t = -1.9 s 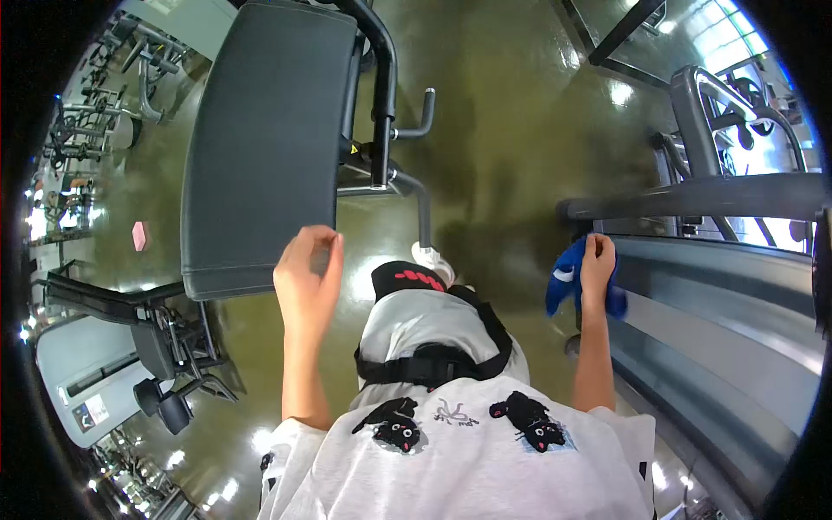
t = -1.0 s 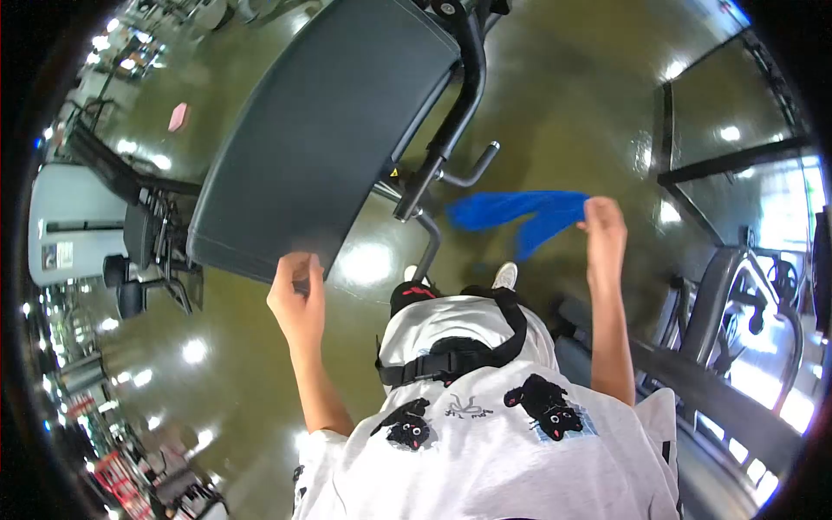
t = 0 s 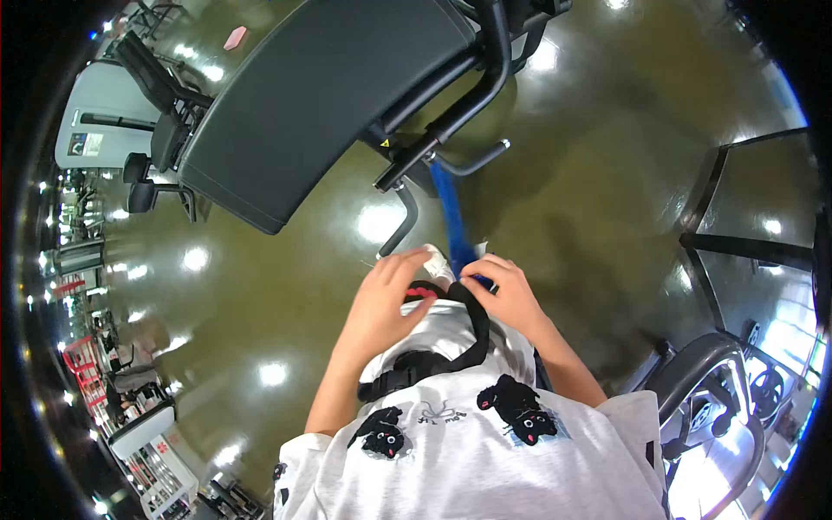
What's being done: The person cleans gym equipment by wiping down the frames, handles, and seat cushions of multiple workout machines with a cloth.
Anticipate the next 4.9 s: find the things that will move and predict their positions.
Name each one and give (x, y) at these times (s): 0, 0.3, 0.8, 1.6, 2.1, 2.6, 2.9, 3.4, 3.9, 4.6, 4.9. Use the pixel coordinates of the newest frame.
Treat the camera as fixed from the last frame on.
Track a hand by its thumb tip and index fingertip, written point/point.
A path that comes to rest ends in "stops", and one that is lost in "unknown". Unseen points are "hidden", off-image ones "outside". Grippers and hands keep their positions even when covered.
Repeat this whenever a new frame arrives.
blue cleaning cloth: (452, 224) (440, 278) (475, 264) (522, 255) (480, 196) (443, 120) (446, 119) (486, 80) (454, 128) (502, 101) (479, 129)
left hand: (431, 300)/(432, 258) (436, 283)/(424, 270) (436, 267)/(424, 253) (462, 253)/(455, 244) (406, 177)/(410, 178) (410, 116)/(396, 125) (419, 121)/(412, 121) (475, 60)/(471, 42) (415, 120)/(400, 107) (488, 104)/(475, 82) (462, 131)/(461, 101)
right hand: (466, 282)/(468, 275) (457, 283)/(460, 274) (508, 281)/(515, 270) (600, 284)/(606, 281) (543, 218)/(545, 213) (474, 131)/(473, 119) (474, 121)/(472, 109) (507, 107)/(509, 101) (480, 152)/(476, 145) (526, 125)/(523, 120) (519, 160)/(515, 155)

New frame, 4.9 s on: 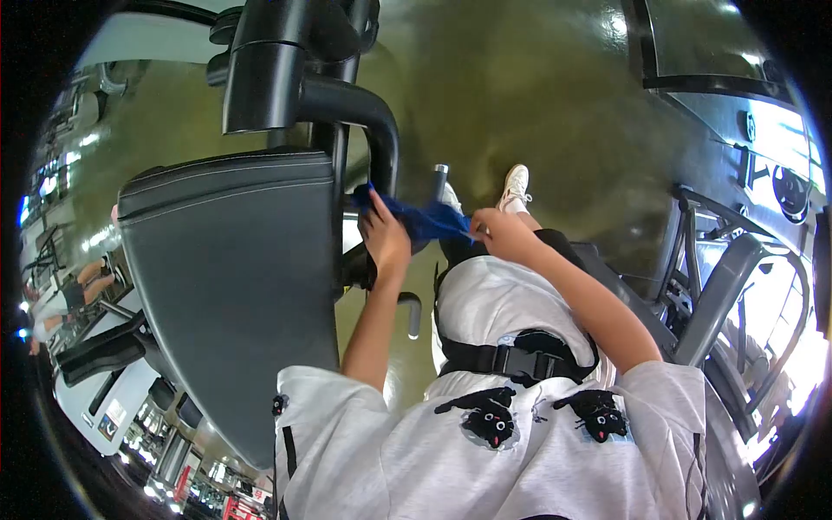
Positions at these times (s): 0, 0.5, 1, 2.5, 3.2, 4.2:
blue cleaning cloth: (416, 218) (407, 238) (392, 210) (377, 211) (387, 181) (406, 199)
left hand: (396, 218)/(369, 192) (382, 245)/(366, 240) (333, 211)/(323, 214) (341, 200)/(321, 205) (355, 159)/(355, 140) (394, 208)/(363, 199)
right hand: (483, 234)/(475, 228) (475, 237)/(466, 233) (459, 231)/(453, 228) (455, 229)/(448, 224) (458, 218)/(452, 213) (467, 200)/(461, 197)

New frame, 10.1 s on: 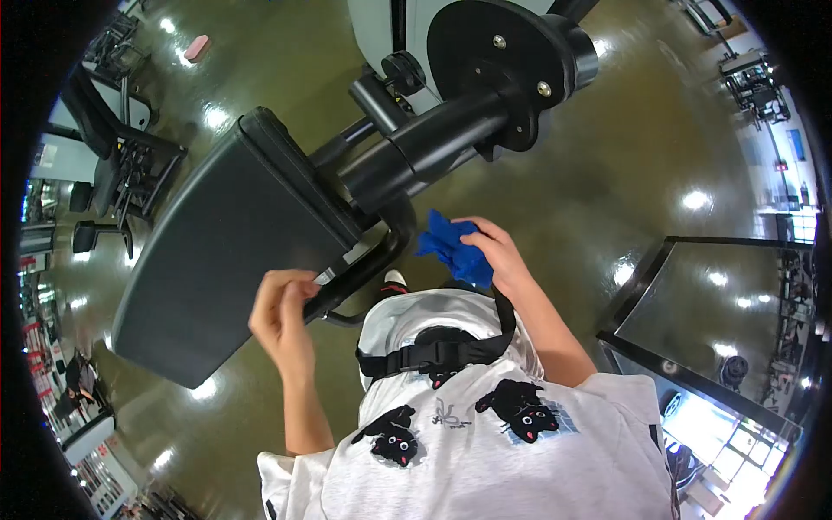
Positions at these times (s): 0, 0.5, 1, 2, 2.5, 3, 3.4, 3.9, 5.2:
blue cleaning cloth: (455, 248) (388, 148) (379, 138) (368, 146) (462, 99) (488, 117) (520, 114) (522, 128) (512, 169)
left hand: (293, 287)/(307, 282) (355, 253)/(362, 249) (349, 238)/(361, 236) (365, 198)/(338, 159) (423, 162)/(396, 123) (440, 148)/(406, 117) stops
right hand: (464, 238)/(454, 225) (351, 210)/(342, 181) (345, 175)/(344, 163) (368, 195)/(353, 163) (448, 109)/(449, 94) (493, 137)/(498, 120) (524, 125)/(533, 99) (528, 167)/(516, 134) (527, 190)/(518, 169)

